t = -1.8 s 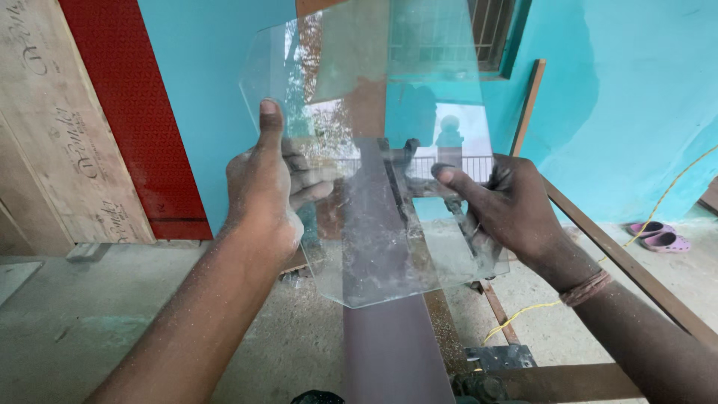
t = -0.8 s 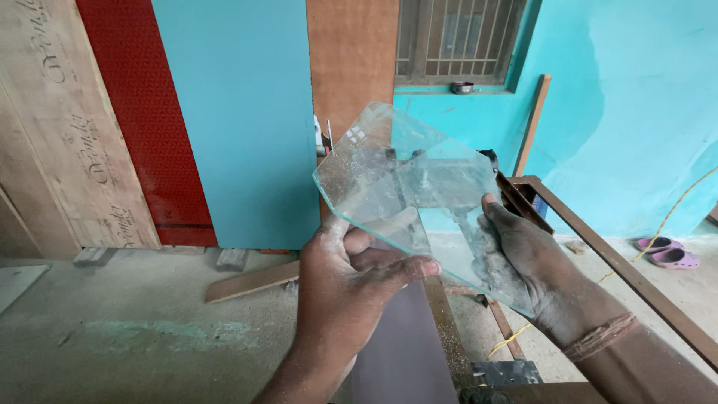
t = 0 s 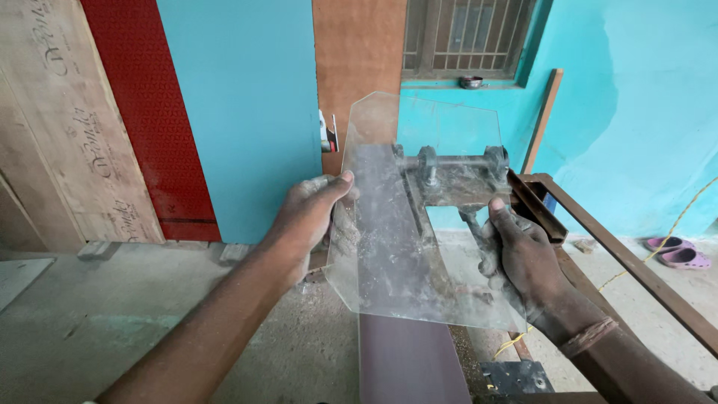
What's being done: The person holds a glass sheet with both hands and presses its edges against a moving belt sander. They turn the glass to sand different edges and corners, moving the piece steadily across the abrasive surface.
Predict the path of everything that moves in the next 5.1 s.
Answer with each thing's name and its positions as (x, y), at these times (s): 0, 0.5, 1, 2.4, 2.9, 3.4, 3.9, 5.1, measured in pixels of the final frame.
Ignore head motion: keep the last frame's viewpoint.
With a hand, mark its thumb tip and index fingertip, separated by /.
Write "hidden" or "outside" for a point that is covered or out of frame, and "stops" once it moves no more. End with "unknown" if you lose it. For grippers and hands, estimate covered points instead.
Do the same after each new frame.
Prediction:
clear glass sheet with two clipped corners: (422, 211) (417, 211) (426, 208) (370, 207) (353, 207) (350, 206) (366, 205) (447, 206)
left hand: (346, 175)/(354, 198) (348, 183)/(346, 221) (357, 184)/(357, 215) (299, 190)/(300, 225) (285, 187)/(287, 225) (282, 185)/(284, 224) (299, 186)/(299, 222) (384, 192)/(371, 227)
right hand: (496, 204)/(487, 242) (487, 211)/(483, 247) (494, 211)/(492, 251) (447, 211)/(449, 256) (432, 214)/(429, 252) (431, 212)/(427, 253) (447, 210)/(451, 258) (524, 224)/(516, 268)

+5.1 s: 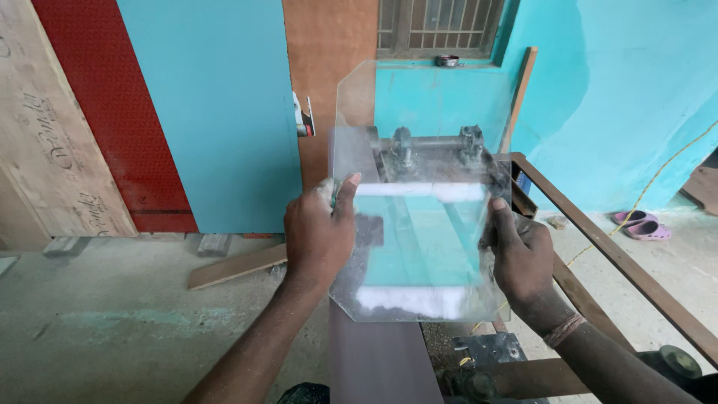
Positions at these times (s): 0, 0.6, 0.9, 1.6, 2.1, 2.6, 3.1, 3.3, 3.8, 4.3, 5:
clear glass sheet with two clipped corners: (422, 187) (378, 174) (330, 175) (313, 182) (341, 213) (392, 209) (397, 175) (361, 173) (288, 196) (195, 164) (370, 198)
left hand: (356, 175)/(345, 212) (290, 177)/(292, 205) (243, 185)/(253, 208) (230, 176)/(231, 221) (272, 193)/(268, 234) (326, 194)/(321, 233) (311, 177)/(309, 194) (269, 190)/(275, 203) (206, 214)/(210, 254) (195, 219)/(205, 201) (305, 176)/(293, 180)
right hand: (499, 203)/(491, 248) (467, 195)/(457, 240) (427, 197)/(417, 243) (408, 195)/(408, 241) (421, 204)/(419, 250) (470, 207)/(472, 251) (485, 197)/(478, 239) (458, 198)/(447, 243) (395, 200)/(389, 248) (299, 208)/(351, 166) (440, 173)/(422, 183)

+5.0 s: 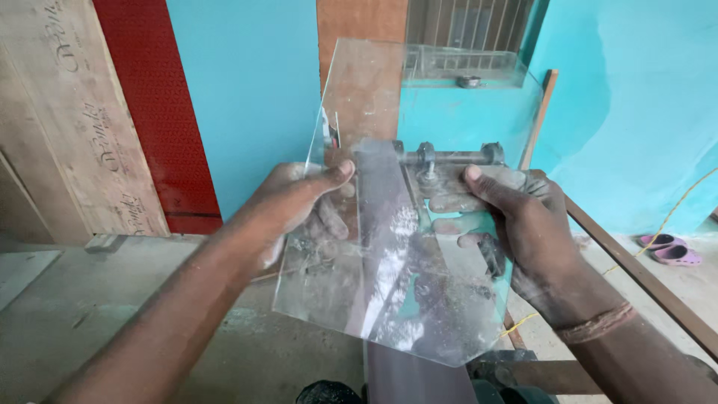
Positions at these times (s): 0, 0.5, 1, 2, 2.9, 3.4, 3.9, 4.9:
clear glass sheet with two clipped corners: (406, 193) (373, 212) (368, 210) (383, 212) (434, 205) (450, 205) (455, 200) (450, 209)
left hand: (351, 171)/(335, 177) (327, 187)/(320, 203) (310, 192)/(306, 206) (329, 195)/(324, 208) (378, 193)/(367, 201) (392, 194)/(376, 197) (398, 192)/(381, 190) (393, 196)/(384, 208)
right hand: (471, 172)/(454, 181) (420, 186)/(431, 196) (413, 183)/(422, 193) (441, 184)/(454, 194) (497, 183)/(491, 203) (515, 179)/(507, 190) (521, 179)/(513, 189) (515, 185)/(508, 205)

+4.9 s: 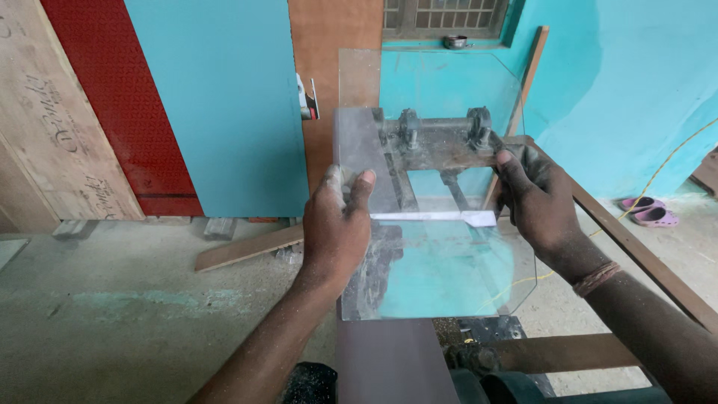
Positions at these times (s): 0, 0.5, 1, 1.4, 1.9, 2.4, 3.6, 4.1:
clear glass sheet with two clipped corners: (433, 183) (404, 183) (359, 171) (341, 168) (359, 179) (413, 178) (332, 225) (343, 174)
left hand: (369, 172)/(361, 185) (335, 173)/(333, 188) (279, 171)/(257, 164) (258, 171)/(260, 196) (287, 166)/(276, 169) (342, 170)/(335, 185) (260, 210)/(251, 217) (260, 165)/(254, 172)
right hand: (503, 153)/(496, 176) (477, 153)/(471, 177) (444, 141)/(445, 167) (431, 143)/(423, 160) (445, 150)/(441, 171) (497, 148)/(481, 168) (400, 187)/(401, 210) (429, 139)/(425, 156)

